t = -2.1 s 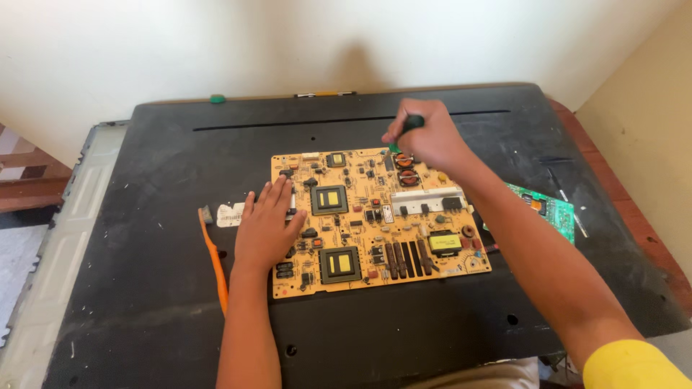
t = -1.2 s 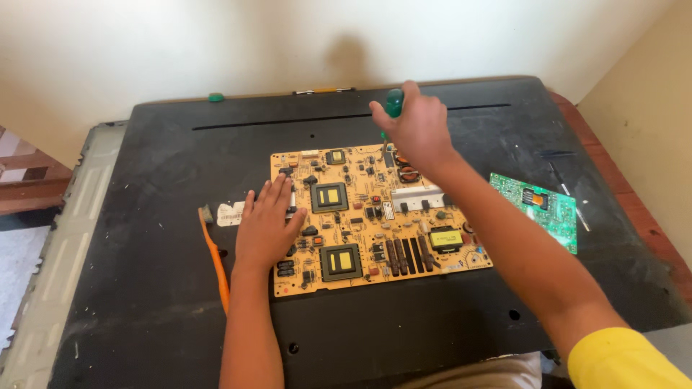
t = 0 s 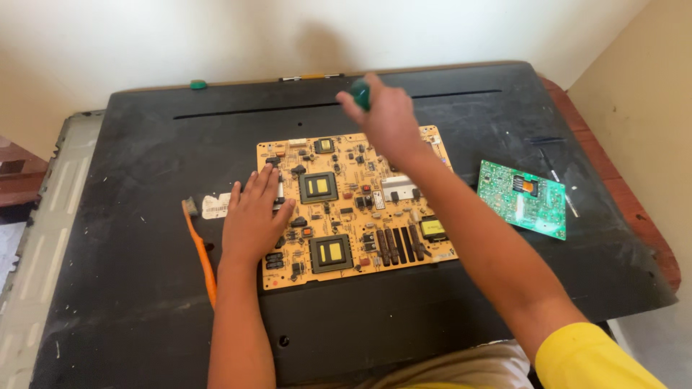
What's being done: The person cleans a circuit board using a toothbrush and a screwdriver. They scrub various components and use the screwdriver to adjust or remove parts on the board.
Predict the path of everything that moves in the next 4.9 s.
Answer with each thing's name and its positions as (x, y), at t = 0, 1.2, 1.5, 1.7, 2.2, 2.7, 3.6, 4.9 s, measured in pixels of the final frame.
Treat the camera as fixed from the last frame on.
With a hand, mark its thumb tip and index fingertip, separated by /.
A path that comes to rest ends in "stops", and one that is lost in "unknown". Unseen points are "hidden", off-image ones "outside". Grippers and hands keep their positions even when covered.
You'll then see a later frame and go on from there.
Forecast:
green-handled screwdriver: (362, 103) (500, 164) (506, 179) stops
orange toothbrush: (201, 252) (198, 238) (362, 257) (382, 246) (399, 180) (397, 186) (387, 212) (397, 220)
left hand: (291, 201)/(275, 170) (211, 246)/(197, 244) (360, 251)/(359, 251) (393, 246)/(382, 252) (361, 250)/(343, 220) (354, 248)/(341, 218) stops
right hand: (338, 99)/(358, 110) (537, 203)/(493, 181) (458, 247)/(449, 219) (402, 282)/(397, 250) (418, 211)/(411, 178) (411, 216)/(409, 183) (401, 252)/(400, 216) (445, 231)/(408, 213)

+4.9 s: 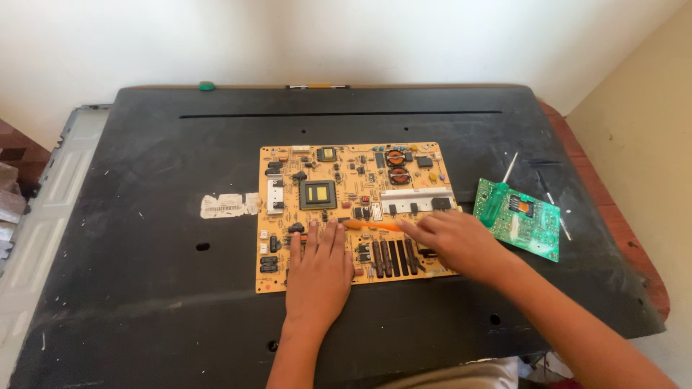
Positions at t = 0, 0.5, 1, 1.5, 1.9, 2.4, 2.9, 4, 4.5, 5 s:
orange toothbrush: (391, 227) (391, 216) (403, 218) (408, 261) (411, 278) (407, 280) (407, 260) (364, 255) (349, 217) (345, 211)
left hand: (348, 254)/(338, 226) (348, 252)/(337, 224) (347, 253)/(337, 226) (347, 253)/(336, 225) (346, 253)/(336, 224) (346, 253)/(336, 224) (344, 254)/(336, 226) (335, 250)/(319, 230) (332, 254)/(321, 229) (328, 215)/(310, 189)
right hand: (439, 240)/(402, 220) (434, 225)/(404, 206) (447, 230)/(412, 208) (420, 301)/(417, 269) (420, 322)/(418, 282) (415, 327)/(417, 283) (444, 294)/(420, 260) (387, 295)/(381, 258) (350, 250)/(357, 232) (355, 243)/(357, 226)

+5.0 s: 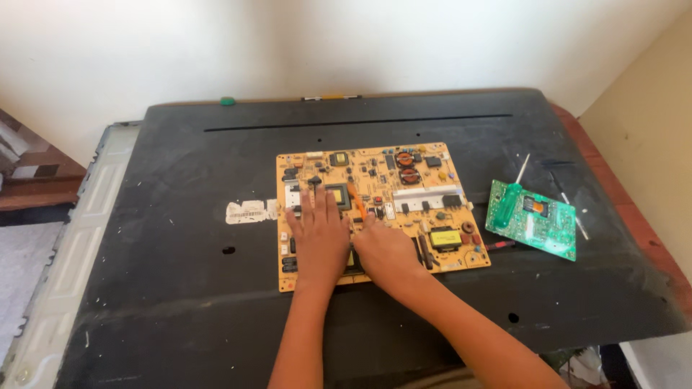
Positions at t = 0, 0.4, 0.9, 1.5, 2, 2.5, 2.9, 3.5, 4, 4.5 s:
orange toothbrush: (363, 213) (372, 210) (370, 222) (365, 214) (381, 190) (364, 206) (365, 209) (363, 212) (366, 215) (424, 191)
right hand: (373, 244)/(375, 228) (386, 236)/(383, 216) (386, 256)/(382, 224) (363, 225)/(368, 240) (384, 213)/(378, 193) (373, 237)/(370, 216) (374, 239)/(370, 215) (371, 234)/(369, 226) (372, 238)/(369, 219) (427, 219)/(425, 199)

